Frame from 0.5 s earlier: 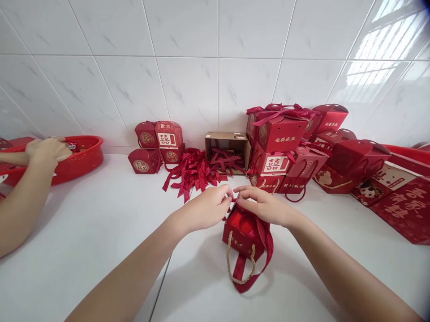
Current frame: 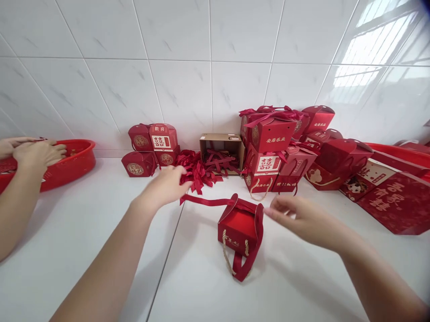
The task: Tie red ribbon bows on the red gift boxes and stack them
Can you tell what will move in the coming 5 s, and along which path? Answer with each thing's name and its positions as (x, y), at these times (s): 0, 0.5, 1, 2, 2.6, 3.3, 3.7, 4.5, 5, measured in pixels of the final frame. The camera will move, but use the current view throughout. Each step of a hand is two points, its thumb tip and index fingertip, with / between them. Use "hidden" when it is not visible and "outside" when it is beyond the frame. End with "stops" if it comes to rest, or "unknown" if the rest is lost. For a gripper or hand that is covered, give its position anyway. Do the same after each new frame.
red gift box with gold rope handles: (240, 225) (236, 238) (241, 248) (243, 248) (243, 247) (241, 245) (240, 243) (241, 244) (244, 245)
red satin ribbon: (254, 234) (251, 244) (262, 229) (248, 231) (242, 231) (239, 233) (238, 232) (238, 227) (238, 225)
left hand: (192, 186)/(189, 182) (230, 220)/(213, 224) (213, 221)/(200, 231) (211, 238)/(205, 238) (220, 230)/(207, 250) (211, 232)/(200, 258) (213, 233)/(203, 257) (207, 256)/(208, 234) (187, 236)/(187, 233)
right hand: (264, 210)/(272, 220) (257, 225)/(262, 230) (268, 230)/(264, 221) (271, 221)/(283, 228) (272, 221)/(283, 225) (266, 231)/(273, 237) (262, 233)/(268, 240) (268, 239)/(275, 254) (285, 200)/(274, 199)

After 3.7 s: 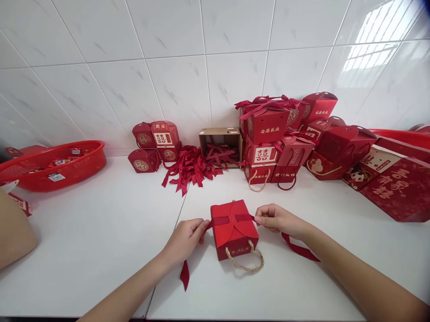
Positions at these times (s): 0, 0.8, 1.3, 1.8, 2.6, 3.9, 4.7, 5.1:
red gift box with gold rope handles: (234, 229) (235, 230) (236, 230) (238, 231) (228, 241) (225, 237) (230, 229) (232, 228)
red satin ribbon: (232, 219) (232, 215) (231, 213) (234, 210) (225, 212) (220, 181) (229, 219) (230, 218)
left hand: (209, 220)/(200, 241) (203, 240)/(206, 222) (185, 223)/(184, 220) (168, 177)/(166, 178) (200, 138)/(201, 143) (220, 173)/(223, 160) (189, 224)/(190, 222) (219, 222)/(210, 227)
right hand: (254, 219)/(261, 227) (260, 225)/(268, 239) (277, 189)/(267, 189) (291, 161)/(284, 158) (256, 137)/(258, 137) (237, 182)/(221, 180) (276, 206)/(272, 197) (239, 209)/(249, 219)

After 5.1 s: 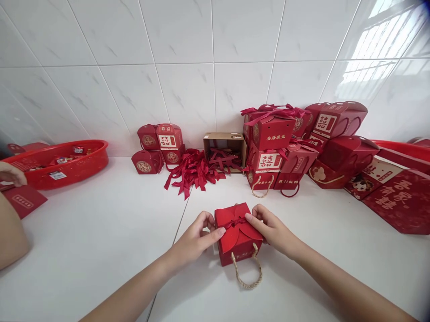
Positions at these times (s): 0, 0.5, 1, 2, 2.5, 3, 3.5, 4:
red gift box with gold rope handles: (238, 233) (240, 242) (250, 249) (241, 248) (237, 247) (230, 238) (354, 115) (312, 132)
red satin ribbon: (236, 223) (236, 232) (251, 234) (237, 239) (234, 234) (230, 224) (370, 93) (314, 116)
left hand: (225, 226)/(216, 232) (210, 250)/(211, 263) (234, 238)/(249, 233) (216, 225)/(215, 241) (208, 223)/(207, 230) (206, 209)/(210, 203) (203, 205)/(208, 205) (203, 209)/(208, 206)
right hand: (246, 214)/(255, 224) (273, 224)/(284, 230) (249, 239)/(253, 240) (267, 241)/(275, 243) (264, 245)/(269, 251) (249, 276)/(239, 214) (335, 124)/(374, 102) (292, 143)/(324, 119)

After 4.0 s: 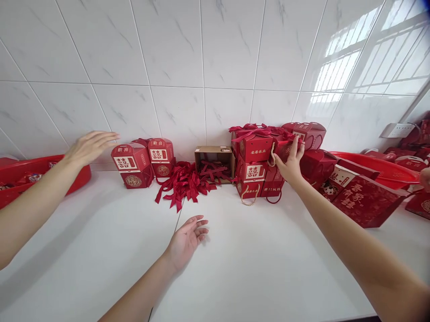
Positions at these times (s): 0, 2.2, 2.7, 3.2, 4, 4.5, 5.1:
light red gift box with double happiness label: (130, 158) (130, 158) (139, 158) (132, 167) (165, 178) (204, 167) (223, 219)
red satin ribbon: hidden (185, 222) (187, 221) (188, 221) (223, 219) (248, 218) (295, 216)
dark red gift box with round gold emblem: (137, 177) (137, 177) (142, 178) (140, 188) (178, 205) (208, 197) (206, 185)
left hand: (198, 220)/(202, 217) (131, 181)/(109, 179) (141, 176)/(119, 170) (138, 186)/(111, 180) (170, 202)/(148, 190) (205, 189)/(185, 176) (211, 247)/(212, 216)
right hand: (273, 156)/(295, 137) (197, 231)/(191, 239) unknown

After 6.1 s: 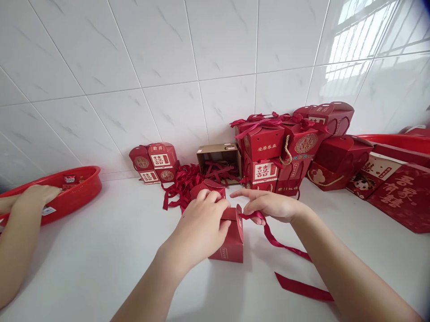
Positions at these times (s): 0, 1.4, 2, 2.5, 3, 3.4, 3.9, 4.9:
light red gift box with double happiness label: (227, 236) (222, 237) (221, 237) (226, 238) (224, 243) (221, 243) (221, 244) (228, 249)
red satin ribbon: (289, 249) (274, 238) (265, 232) (256, 227) (240, 247) (239, 244) (242, 245) (247, 245)
left hand: (224, 221)/(231, 217) (223, 195)/(224, 201) (207, 208)/(200, 207) (220, 217)/(214, 220) (220, 220)/(217, 223) (208, 218)/(209, 205) (208, 219)/(214, 208) (214, 225)/(210, 231)
right hand: (247, 214)/(228, 199) (231, 201)/(228, 196) unknown

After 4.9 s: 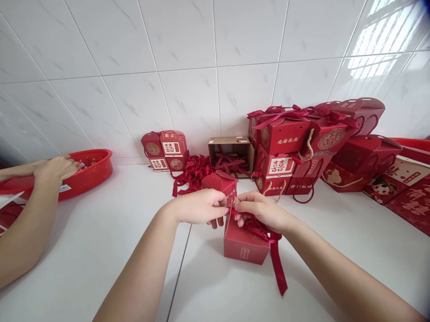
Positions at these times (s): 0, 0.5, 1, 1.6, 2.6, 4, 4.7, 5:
light red gift box with double happiness label: (246, 236) (250, 236) (250, 236) (250, 237) (250, 235) (251, 233) (253, 232) (257, 234)
red satin ribbon: (265, 234) (243, 221) (247, 223) (263, 220) (251, 222) (247, 214) (249, 211) (251, 210)
left hand: (230, 212)/(226, 217) (181, 204)/(177, 204) (233, 207)/(231, 213) (218, 218)/(209, 223) (223, 222)/(212, 228) (214, 220)/(212, 198) (197, 201)/(203, 211) (176, 188)/(182, 199)
right hand: (233, 207)/(238, 216) (252, 190)/(256, 197) (267, 217)/(263, 215) (278, 216)/(294, 230) (284, 226)/(295, 239) (285, 225)/(276, 210) (314, 195)/(309, 197) (326, 192)/(316, 192)

